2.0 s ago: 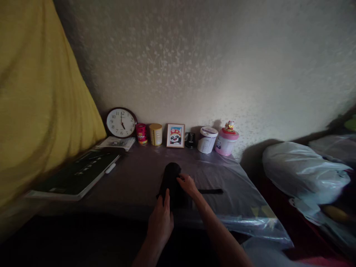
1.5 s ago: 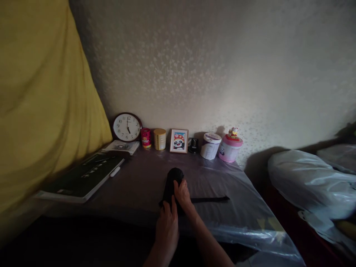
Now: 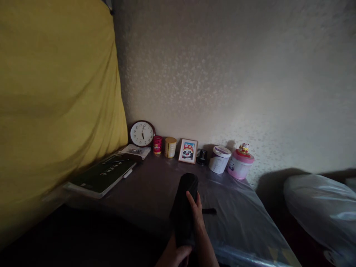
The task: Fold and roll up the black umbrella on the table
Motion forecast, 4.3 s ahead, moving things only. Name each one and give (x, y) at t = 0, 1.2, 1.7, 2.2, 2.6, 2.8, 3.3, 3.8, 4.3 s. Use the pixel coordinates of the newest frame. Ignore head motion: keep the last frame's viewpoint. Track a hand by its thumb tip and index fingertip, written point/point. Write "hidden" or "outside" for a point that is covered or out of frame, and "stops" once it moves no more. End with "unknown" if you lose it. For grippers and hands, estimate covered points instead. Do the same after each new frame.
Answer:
black folding umbrella: (185, 209) (191, 209) (191, 214) (192, 214) (190, 211) (191, 215) (191, 216) (189, 208) (188, 210)
left hand: (190, 246)/(189, 229) (191, 247)/(184, 213) (193, 252)/(184, 214) (187, 256)/(181, 213) (181, 255)/(181, 215) (185, 257)/(182, 213) (185, 252)/(182, 210) (179, 237)/(180, 204) (177, 232)/(185, 205)
right hand: (189, 192)/(192, 188) (195, 195)/(193, 195) (193, 196)/(193, 196) (192, 197)/(194, 196) (189, 198)/(193, 196) (191, 199)/(191, 198) (190, 200)/(193, 198) (188, 200)/(193, 197) (188, 201)/(187, 199)

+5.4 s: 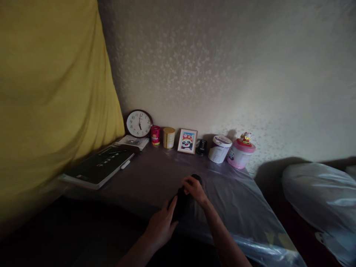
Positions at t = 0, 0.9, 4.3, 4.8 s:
black folding umbrella: (184, 200) (185, 197) (192, 188) (195, 195)
left hand: (173, 220)/(177, 197) (165, 223)/(177, 200) (185, 208)/(188, 197) (183, 218)/(185, 198)
right hand: (183, 182)/(183, 184) (200, 197)/(197, 191) (212, 204)/(213, 206) (231, 198)/(228, 199)

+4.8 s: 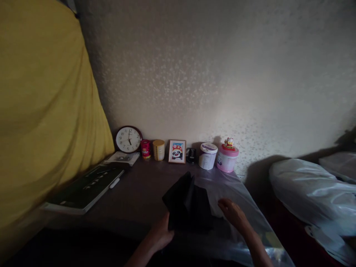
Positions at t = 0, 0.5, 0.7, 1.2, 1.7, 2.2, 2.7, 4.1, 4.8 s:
left hand: (173, 231)/(175, 210) (168, 234)/(168, 206) (163, 233)/(168, 208) (166, 234)/(170, 214) (169, 237)/(179, 207) (171, 236)/(179, 207) (173, 235)/(179, 206) (173, 229)/(171, 211) (174, 228)/(180, 206)
right hand: (219, 203)/(217, 204) (195, 189)/(189, 187) (187, 183)/(183, 182) (178, 188)/(177, 187) (177, 191)/(176, 194) (183, 184)/(181, 186) (212, 197)/(210, 199) (177, 189)/(176, 189) (175, 197)/(172, 200)

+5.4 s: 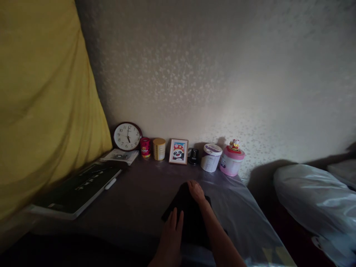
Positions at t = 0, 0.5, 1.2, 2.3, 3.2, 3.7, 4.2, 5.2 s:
left hand: (174, 246)/(181, 213) (173, 245)/(181, 213) (175, 247)/(179, 212) (180, 233)/(183, 217) (175, 237)/(178, 211) (179, 237)/(177, 211) (174, 243)/(177, 210) (177, 244)/(179, 212)
right hand: (190, 183)/(187, 184) (213, 208)/(209, 209) (201, 196)/(200, 198) (174, 196)/(172, 200) (184, 185)/(181, 187) unknown

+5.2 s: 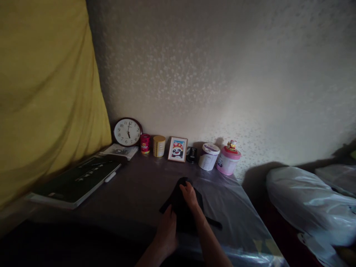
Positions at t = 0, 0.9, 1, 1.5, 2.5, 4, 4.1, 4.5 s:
left hand: (175, 234)/(177, 205) (176, 224)/(182, 209) (176, 227)/(183, 207) (176, 228)/(180, 203) (172, 234)/(178, 202) (174, 238)/(180, 206) unknown
right hand: (181, 185)/(183, 182) (177, 197)/(173, 197) (180, 198)/(174, 196) (184, 181)/(179, 180) (205, 200)/(202, 203) (184, 184)/(186, 180) (180, 185)/(183, 180) (176, 195)/(173, 186)

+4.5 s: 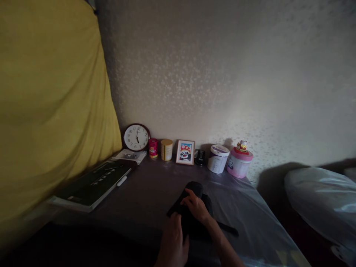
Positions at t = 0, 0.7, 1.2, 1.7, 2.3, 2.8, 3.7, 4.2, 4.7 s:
left hand: (183, 237)/(182, 217) (188, 235)/(190, 211) (191, 238)/(189, 211) (183, 246)/(189, 209) (179, 235)/(182, 203) (180, 238)/(183, 205) (177, 235)/(183, 203) (180, 229)/(181, 221) (184, 238)/(177, 209)
right hand: (186, 199)/(183, 189) (191, 204)/(186, 200) (194, 186)/(190, 183) (207, 200)/(205, 195) (217, 206)/(215, 211) (212, 196)/(209, 205) (218, 200)/(213, 199) unknown

